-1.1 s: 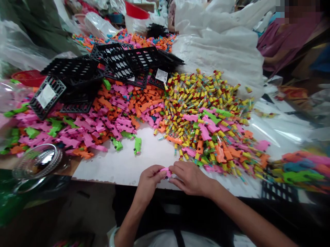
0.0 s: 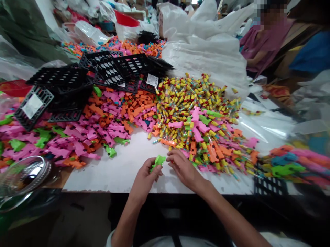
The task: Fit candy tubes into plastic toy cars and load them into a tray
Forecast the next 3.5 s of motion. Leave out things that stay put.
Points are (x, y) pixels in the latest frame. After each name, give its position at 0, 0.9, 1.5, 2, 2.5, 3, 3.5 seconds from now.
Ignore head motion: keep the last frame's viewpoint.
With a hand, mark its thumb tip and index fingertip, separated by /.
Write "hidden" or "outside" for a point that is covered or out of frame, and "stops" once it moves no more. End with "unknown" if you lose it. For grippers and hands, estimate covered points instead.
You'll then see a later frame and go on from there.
green toy car: (159, 161) (165, 166) (163, 170) (170, 167) (190, 133) (193, 134) (185, 147)
black slotted plastic tray: (134, 65) (134, 65) (134, 65) (134, 65) (134, 65) (141, 60) (145, 71)
yellow-labeled candy tube: (169, 159) (172, 164) (170, 170) (178, 168) (200, 137) (202, 133) (194, 145)
left hand: (160, 163)/(161, 161) (164, 169)/(166, 167) (164, 171)/(160, 177) (172, 165)/(168, 171) (142, 86)/(131, 71) (141, 69)/(128, 47) (189, 153)/(189, 145)
right hand: (172, 162)/(168, 160) (172, 165)/(166, 161) (168, 174)/(166, 170) (173, 172)/(174, 170) (201, 142)/(199, 135) (203, 136)/(199, 131) (195, 147)/(191, 139)

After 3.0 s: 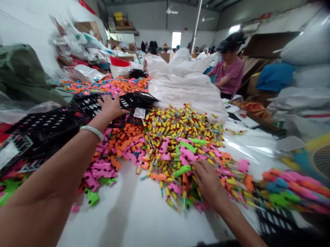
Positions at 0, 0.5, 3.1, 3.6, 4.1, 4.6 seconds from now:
green toy car: (183, 170) (175, 189) hidden hidden hidden hidden
black slotted plastic tray: (129, 103) (129, 117) (131, 113) (130, 115) stops
yellow-labeled candy tube: (193, 167) (185, 186) hidden hidden hidden hidden
yellow-labeled candy tube: hidden hidden (222, 215) (180, 199) (179, 211) (182, 214)
left hand: (129, 109)/(117, 94) (180, 196)/(180, 186) (133, 121)/(126, 105) (130, 123)/(127, 114) (126, 148)/(127, 144) (164, 192)/(162, 190)
right hand: (194, 171)/(189, 165) (186, 189)/(180, 178) (222, 227)/(213, 211) (179, 205)/(173, 196) (179, 218)/(173, 208) (166, 208)/(167, 188)

